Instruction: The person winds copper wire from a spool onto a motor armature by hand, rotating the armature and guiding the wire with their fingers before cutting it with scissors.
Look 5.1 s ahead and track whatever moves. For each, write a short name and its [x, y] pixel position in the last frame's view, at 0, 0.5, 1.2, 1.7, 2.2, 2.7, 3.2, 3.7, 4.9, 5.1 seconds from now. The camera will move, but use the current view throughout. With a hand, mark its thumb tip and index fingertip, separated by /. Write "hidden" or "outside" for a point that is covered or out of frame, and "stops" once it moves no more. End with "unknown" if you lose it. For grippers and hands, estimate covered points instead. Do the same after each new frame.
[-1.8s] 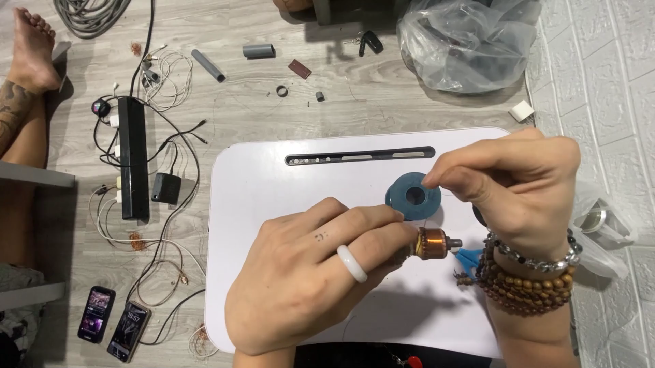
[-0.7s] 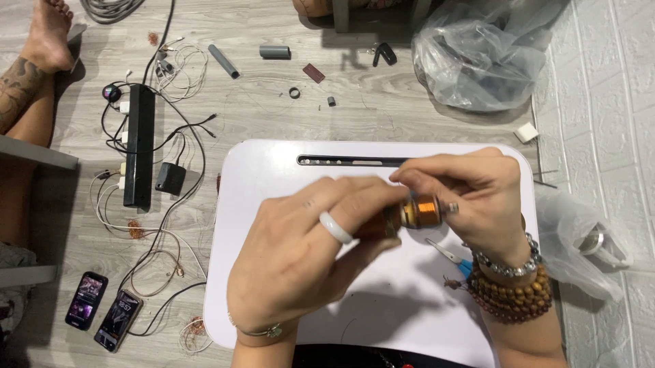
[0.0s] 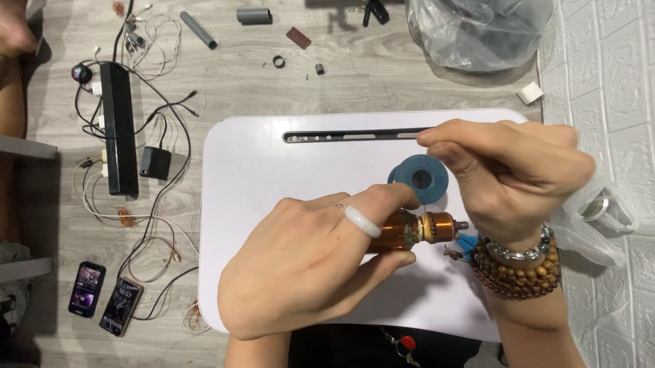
copper-wound motor armature: [403, 231] [377, 211] [347, 141] [388, 219] [349, 166] [371, 174] [394, 234] [350, 181] [397, 233] [397, 231]
thin copper wire strand: [422, 176] [393, 162] [374, 162] [400, 200] [375, 177] [390, 188] [404, 207] hidden [409, 207] [399, 197]
left hand: [406, 258]/[402, 199] [387, 234]/[379, 177] [358, 165]/[344, 116] [389, 245]/[382, 192] [364, 195]/[343, 135] [374, 195]/[364, 156] [393, 257]/[386, 216] [369, 212]/[340, 149] [395, 259]/[393, 209] [397, 259]/[394, 207]
right hand: [433, 139]/[436, 133] [401, 137]/[400, 131] [388, 182]/[388, 171] [410, 194]/[406, 187] [396, 175]/[378, 175] [400, 193]/[404, 193] [409, 187]/[411, 188] [386, 184]/[376, 175] [413, 191]/[416, 192] [406, 178]/[400, 180]

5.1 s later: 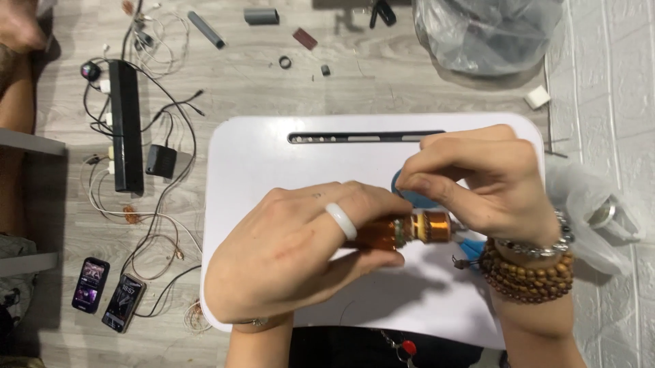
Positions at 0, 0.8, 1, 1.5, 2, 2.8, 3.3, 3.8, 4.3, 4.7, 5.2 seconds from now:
copper-wound motor armature: [397, 231] [361, 167] [365, 171] [379, 191] [404, 238] [362, 175] [386, 195] [397, 223] [371, 200] [363, 167] [388, 209]
thin copper wire strand: [400, 197] [381, 184] [387, 192] [397, 206] [414, 212] [382, 188] [404, 208] [410, 203] [394, 190] [382, 180] [402, 201]
left hand: [397, 258]/[395, 207] [370, 190]/[361, 138] [372, 193]/[358, 143] [381, 214]/[374, 167] [399, 258]/[401, 213] [373, 201]/[361, 144] [385, 216]/[383, 177] [393, 238]/[389, 196] [382, 228]/[378, 169] [369, 187]/[364, 138] [386, 226]/[386, 189]
right hand: [408, 179]/[401, 181] [395, 198]/[394, 195] [402, 210]/[401, 205] [414, 213]/[414, 213] [419, 190]/[416, 191] [396, 198]/[392, 191] [412, 206]/[415, 198] [418, 184]/[415, 188] [415, 179]/[396, 179] [394, 191]/[390, 186] [410, 200]/[410, 193]

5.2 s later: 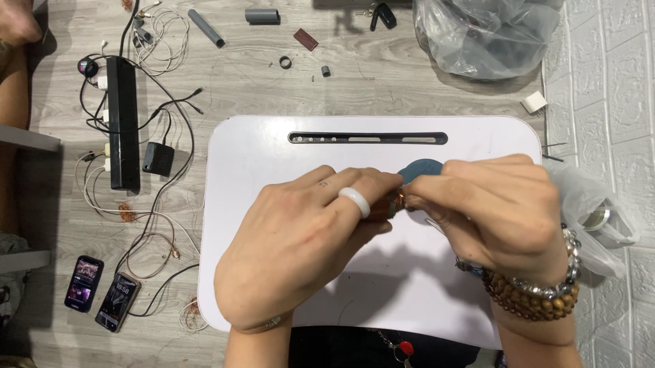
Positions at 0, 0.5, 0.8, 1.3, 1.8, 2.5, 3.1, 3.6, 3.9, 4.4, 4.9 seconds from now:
copper-wound motor armature: [388, 204] [402, 238] [402, 239] [404, 247] [391, 235] [363, 168] [391, 204] [400, 241] [397, 239] [359, 174] [368, 176]
thin copper wire strand: [402, 196] [411, 214] [415, 216] [414, 219] [395, 198] [381, 183] [404, 204] [410, 211] [399, 200] [378, 181] [388, 192]
left hand: [385, 222]/[386, 184] [393, 258]/[392, 211] [392, 263]/[392, 212] [397, 265]/[390, 228] [389, 253]/[397, 203] [372, 191]/[366, 140] [380, 222]/[384, 189] [390, 257]/[394, 213] [393, 254]/[405, 208] [372, 197]/[363, 141] [369, 195]/[362, 148]
right hand: [410, 195]/[410, 188] [418, 197]/[417, 198] [417, 202]/[419, 197] [415, 203]/[414, 198] [403, 188]/[400, 189] [393, 196]/[392, 191] [411, 209]/[413, 203] [415, 195]/[414, 196] [405, 190]/[400, 194] [386, 187]/[390, 188] [401, 205]/[403, 202]

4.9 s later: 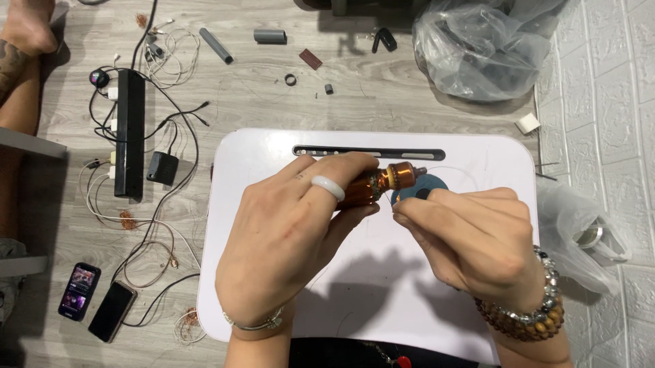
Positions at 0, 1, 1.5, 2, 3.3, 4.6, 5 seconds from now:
copper-wound motor armature: [372, 185] [404, 241] [400, 226] [371, 174] [408, 238] [375, 183] [389, 204]
thin copper wire strand: [390, 200] [411, 219] [398, 202] [386, 186] [417, 213] [392, 202] [400, 214]
left hand: [372, 203]/[366, 159] [398, 250]/[397, 214] [396, 244]/[406, 198] [382, 193]/[373, 146] [400, 238]/[404, 208] [383, 207]/[375, 155] [391, 221]/[388, 185]
right hand: [403, 212]/[404, 210] [416, 207]/[415, 206] [404, 219]/[397, 198] [392, 195]/[390, 193] [420, 197]/[419, 194] [403, 215]/[401, 213] [405, 210]/[408, 206]

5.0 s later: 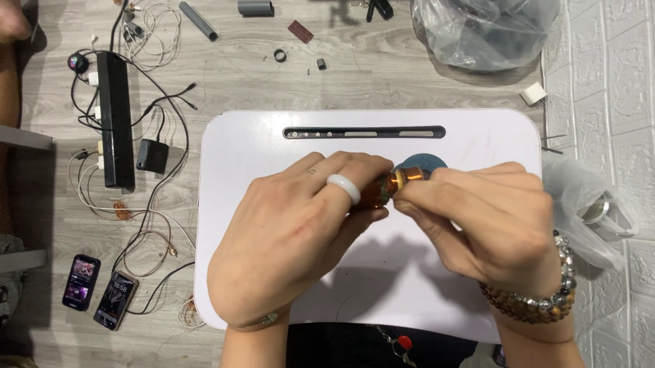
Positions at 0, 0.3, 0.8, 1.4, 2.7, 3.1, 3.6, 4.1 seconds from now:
copper-wound motor armature: [383, 189] [389, 207] [398, 233] [352, 175] [375, 181] [387, 204] [393, 228] [395, 231]
thin copper wire strand: [394, 200] [402, 194] [406, 207] hidden [393, 189] [403, 186] [393, 189] [403, 199]
left hand: [385, 207]/[381, 168] [385, 229]/[385, 175] [395, 249]/[393, 210] [369, 205]/[364, 143] [380, 204]/[377, 156] [385, 226]/[387, 181] [386, 251]/[397, 196] [393, 258]/[383, 201]
right hand: [400, 196]/[403, 191] [411, 183]/[411, 187] [415, 191]/[411, 192] [395, 168]/[386, 169] [403, 185]/[403, 183] [414, 175]/[409, 182] [399, 172]/[396, 171] [409, 171]/[408, 173]

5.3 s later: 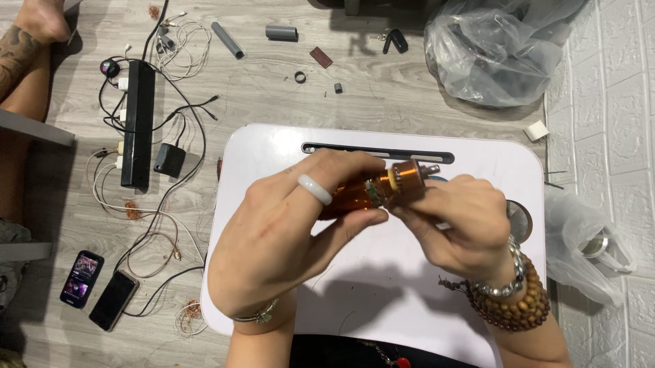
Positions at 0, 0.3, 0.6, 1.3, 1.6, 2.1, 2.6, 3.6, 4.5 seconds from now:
copper-wound motor armature: [372, 191] [378, 179] [401, 202] [407, 243] [412, 252] [415, 252] [416, 264] [381, 175] [415, 247]
thin copper wire strand: [389, 208] [393, 199] [412, 208] [415, 211] [427, 224] [439, 233] [432, 228] [397, 199] [430, 220]
left hand: [383, 215]/[374, 160] [384, 201]/[376, 156] [400, 221]/[396, 189] [398, 271]/[408, 208] [413, 269]/[409, 230] [410, 269]/[417, 230] [410, 284]/[411, 246] [385, 200]/[382, 145] [411, 268]/[419, 218]
right hand: [392, 209]/[396, 205] [403, 212]/[402, 205] [416, 208]/[419, 206] [420, 192]/[418, 194] [436, 196]/[433, 195] [448, 212]/[444, 210] [440, 190]/[440, 190] [408, 220]/[406, 212] [435, 199]/[434, 201]

